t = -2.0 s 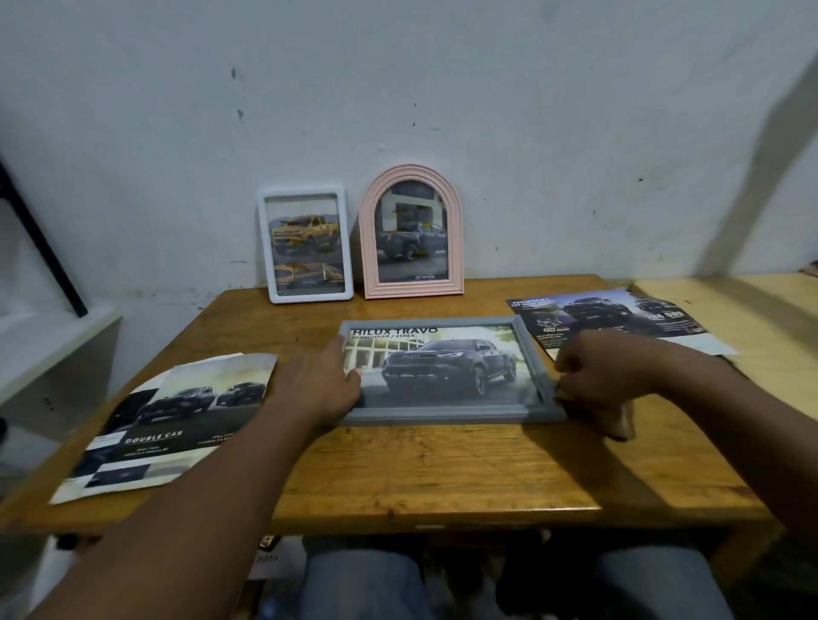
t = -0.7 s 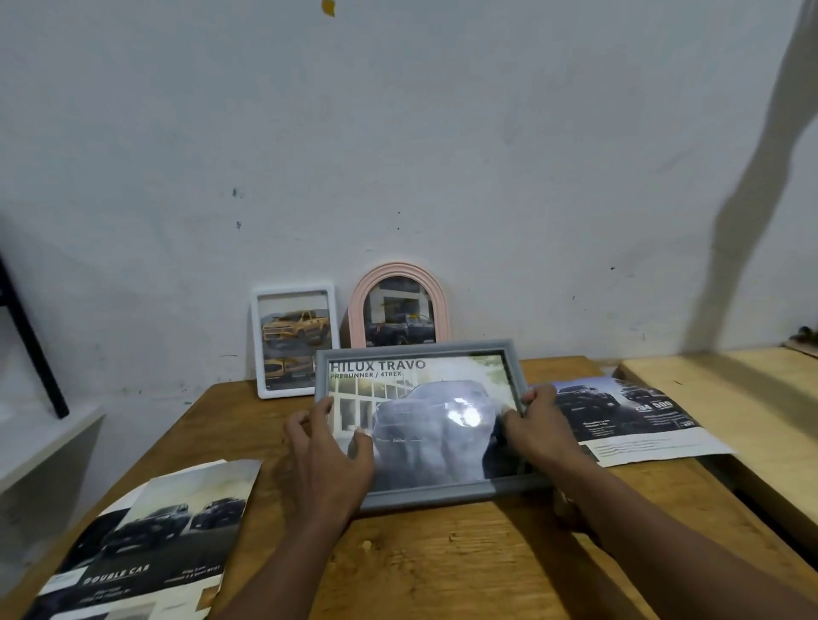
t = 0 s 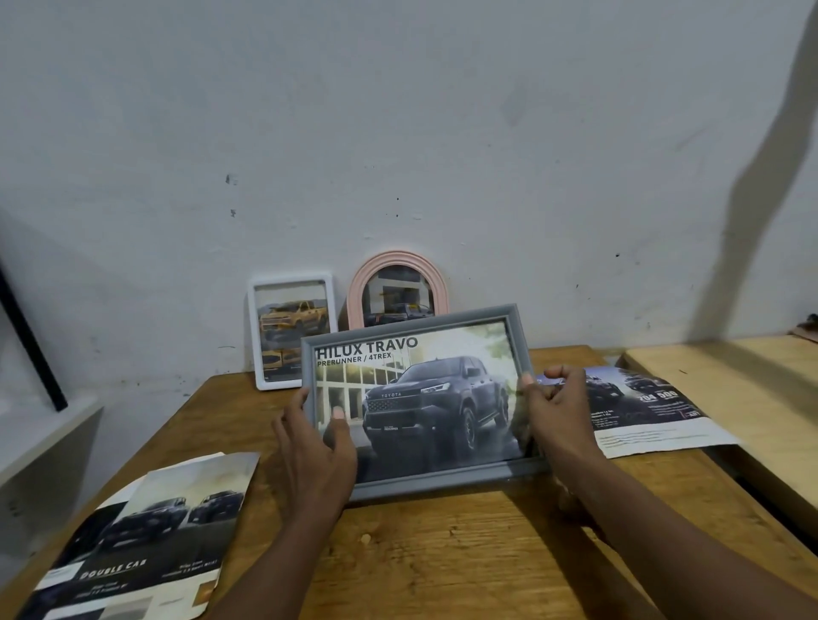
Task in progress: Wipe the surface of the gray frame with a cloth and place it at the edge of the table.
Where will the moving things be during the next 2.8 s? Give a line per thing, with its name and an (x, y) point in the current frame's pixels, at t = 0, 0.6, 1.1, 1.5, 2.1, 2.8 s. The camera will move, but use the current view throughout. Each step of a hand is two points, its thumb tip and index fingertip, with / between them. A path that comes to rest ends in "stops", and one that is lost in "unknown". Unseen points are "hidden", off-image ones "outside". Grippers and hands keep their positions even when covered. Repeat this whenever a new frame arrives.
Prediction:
gray rectangular picture frame: (421, 403) (421, 398) (419, 387) (500, 340) (552, 290) (535, 305)
left hand: (338, 411)/(310, 388) (295, 400)/(294, 402) (301, 393)/(294, 391) (396, 361)/(396, 305) (472, 304)/(466, 258) (497, 339)/(476, 297)
right hand: (524, 372)/(540, 369) (534, 369)/(525, 374) (527, 365)/(518, 383) (602, 326)/(611, 286) (633, 286)/(646, 239) (602, 299)/(614, 279)

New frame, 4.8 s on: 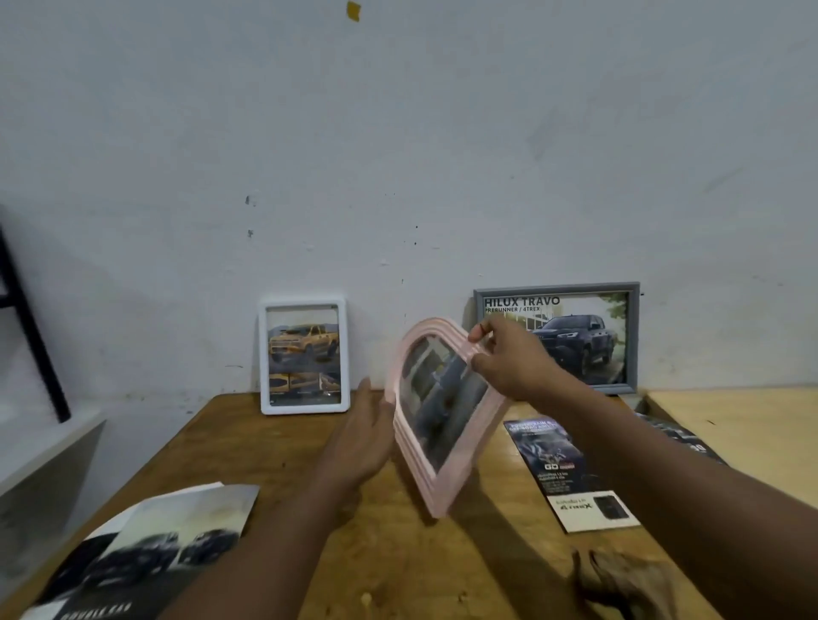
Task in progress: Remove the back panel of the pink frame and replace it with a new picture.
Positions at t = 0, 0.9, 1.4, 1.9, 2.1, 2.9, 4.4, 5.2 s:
pink arched picture frame: (444, 409) (407, 521) (419, 522) (426, 529) (427, 529) (347, 505) stops
brown arched back panel: hidden (404, 515) (417, 517) (422, 522) (423, 522) (397, 446) (499, 486) (499, 486)
arched picture of a dark blue truck: (438, 400) hidden hidden hidden hidden hidden (363, 491) (455, 433)
left hand: (392, 390)/(373, 370) (369, 461)/(367, 457) (390, 450)/(371, 424) (391, 447)/(367, 424) (401, 454)/(367, 420) (380, 406)/(346, 360) (339, 470)/(325, 441) (416, 435)/(403, 404)
right hand: (475, 359)/(471, 339) (415, 499)/(426, 478) (393, 450)/(395, 427) (377, 424)/(393, 419) (377, 414)/(398, 418) (440, 398)/(443, 384) (376, 478)/(397, 434) (471, 389)/(477, 347)

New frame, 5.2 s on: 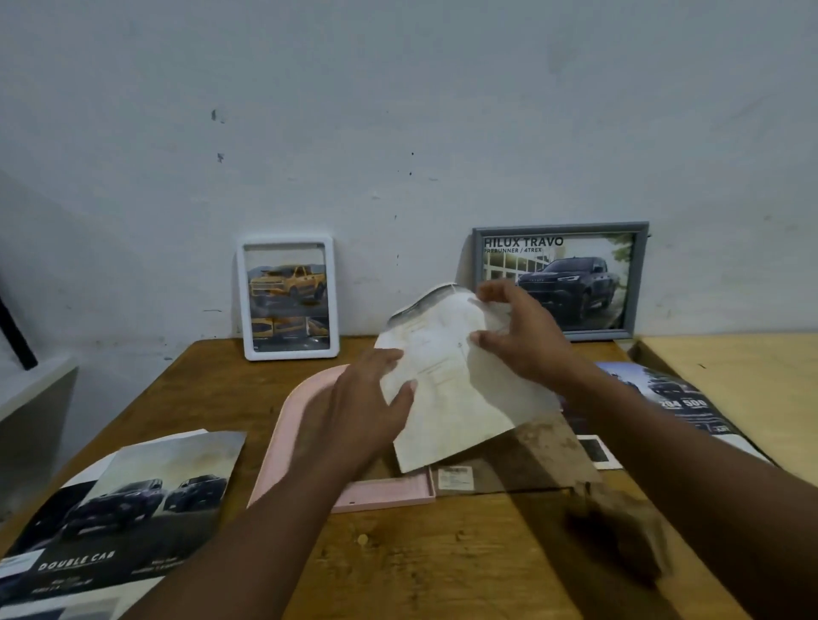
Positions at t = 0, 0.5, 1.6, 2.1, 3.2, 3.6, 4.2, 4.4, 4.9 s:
arched picture of a dark blue truck: (458, 377) (668, 421) hidden hidden hidden (652, 419) stops
arched picture of a white truck with dashboard photos on the reverse: (58, 509) (58, 509) (58, 509) (184, 505) (242, 420) (345, 409) (355, 435) (348, 438) (367, 432)
Double Cab truck brochure: (121, 524) (121, 524) (161, 536) (58, 586) (126, 536) (190, 520) (143, 530) stops
left hand: (414, 380)/(400, 348) (630, 423)/(608, 406) (187, 475)/(177, 445) (123, 498)/(105, 478) (206, 471)/(184, 439) (233, 483)/(225, 442) (303, 436)/(301, 426) (294, 431)/(289, 425) (330, 429)/(319, 407)
right hand: (473, 333)/(481, 288) (659, 389)/(656, 357) (225, 454)/(227, 426) (176, 468)/(177, 430) (258, 333)/(252, 318) (398, 346)/(392, 331) (393, 398)/(376, 373) (373, 406)/(363, 380) (503, 402)/(546, 377)

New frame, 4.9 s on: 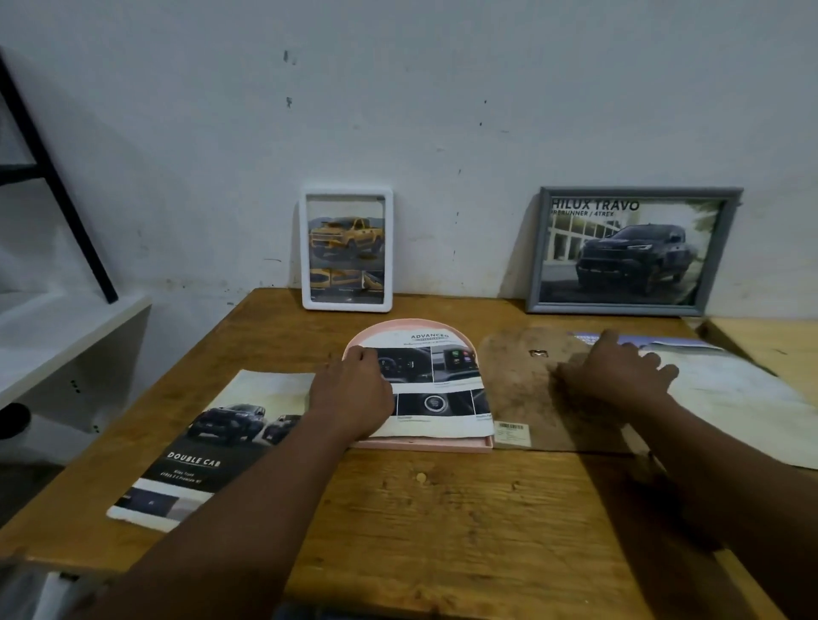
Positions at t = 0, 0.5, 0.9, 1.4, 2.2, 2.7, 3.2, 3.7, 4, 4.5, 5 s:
pink arched picture frame: (417, 390) (417, 390) (417, 390) (417, 390) (417, 390) (417, 390) (417, 390) (417, 390) (417, 390) (469, 391) (497, 339)
brown arched back panel: (550, 390) (553, 385) (567, 372) (497, 380) (438, 392) (442, 393) (443, 395) (443, 394) (444, 390) (469, 387) hidden
arched picture of a white truck with dashboard photos on the reverse: (419, 384) (421, 383) (425, 381) (404, 373) hidden hidden hidden hidden hidden hidden hidden
left hand: (387, 376)/(375, 356) (390, 374)/(376, 356) (384, 377)/(384, 359) (390, 376)/(403, 359) (402, 376)/(394, 353) (424, 368)/(415, 342) (426, 362)/(413, 331) (431, 361)/(419, 335) (429, 353)/(414, 337) (453, 366)/(426, 334) (452, 229)/(455, 238)
right hand: (561, 366)/(608, 346) (556, 346)/(604, 340) (588, 313)/(593, 314) (544, 335)/(547, 338) (463, 364)/(473, 347) (454, 363)/(463, 349) (448, 354)/(459, 340) (445, 354)/(456, 345) (451, 347)/(466, 331) (522, 340)/(528, 337) (520, 239)/(504, 234)

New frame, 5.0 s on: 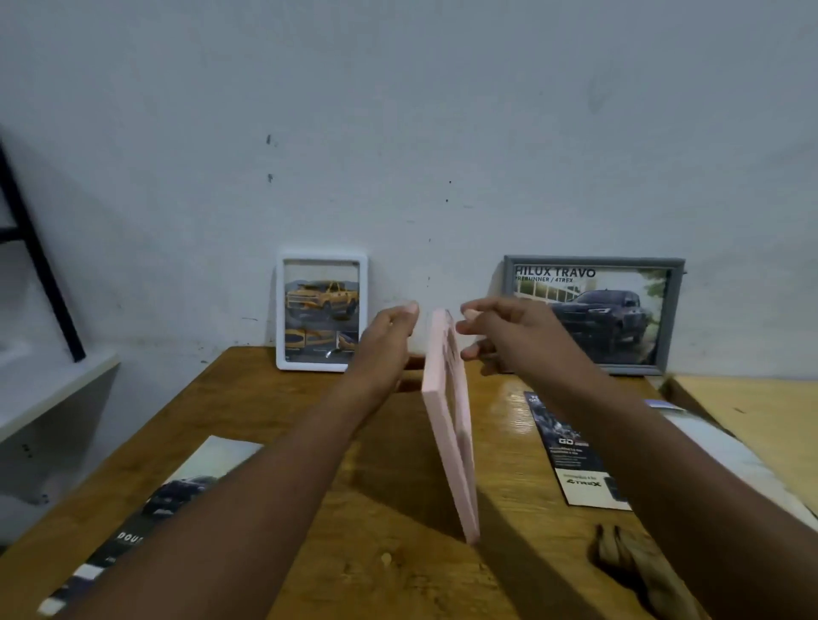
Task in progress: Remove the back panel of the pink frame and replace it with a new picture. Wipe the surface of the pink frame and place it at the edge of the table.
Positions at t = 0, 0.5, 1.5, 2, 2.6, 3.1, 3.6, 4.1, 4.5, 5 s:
pink arched picture frame: (450, 415) (435, 466) (441, 474) (440, 467) (437, 467) (441, 464) stops
brown cloth: (645, 569) (645, 569) (608, 520) (397, 413) (447, 416) (416, 444) (403, 450) (422, 472) (426, 495) (531, 415)
left hand: (412, 303)/(417, 308) (408, 450)/(390, 406) (526, 487)/(524, 438) (386, 424)/(378, 381) (391, 421)/(380, 382) (387, 414)/(378, 385) (385, 411)/(376, 386) (386, 414)/(378, 387) (388, 418)/(384, 389) (423, 416)/(414, 376)
right hand: (473, 316)/(459, 310) (466, 446)/(474, 417) (607, 510)/(591, 490) (410, 416)/(398, 408) (454, 444)/(450, 422) (444, 459)/(414, 438) (395, 465)/(392, 456) (428, 477)/(422, 473) (444, 491)/(423, 486) (550, 402)/(526, 401)

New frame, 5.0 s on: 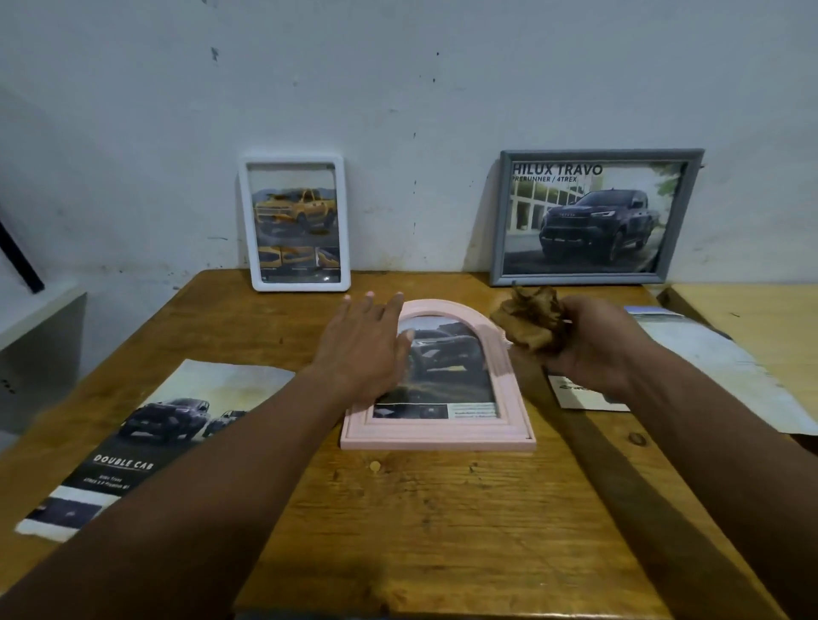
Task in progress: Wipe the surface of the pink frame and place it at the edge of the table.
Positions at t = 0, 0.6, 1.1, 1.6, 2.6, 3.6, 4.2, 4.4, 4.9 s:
pink arched picture frame: (437, 376) (441, 373) (446, 379) (434, 375) (429, 377) (436, 372) (434, 350) (428, 247) (428, 202)
arched picture of a white truck with dashboard photos on the reverse: (437, 368) (445, 362) (448, 369) (429, 364) (415, 370) (437, 366) (431, 342) (428, 241) (427, 205)
brown cloth: (530, 320) (472, 332) (413, 423) (407, 385) (397, 325) (557, 395) (562, 439) stops
left hand: (414, 328)/(403, 288) (450, 369)/(440, 325) (406, 326)/(406, 304) (461, 471)/(464, 405) (372, 299)/(354, 270) (412, 320)/(396, 292) (409, 357)/(385, 311) (407, 290)/(363, 239) (418, 261)/(379, 213)
right hand: (551, 308)/(525, 308) (488, 338)/(469, 331) (431, 467)/(411, 411) (472, 341)/(477, 335) (428, 339)/(417, 311) (559, 382)/(565, 393) (472, 344)/(494, 317) (480, 291)/(503, 247) (465, 276)/(476, 226)

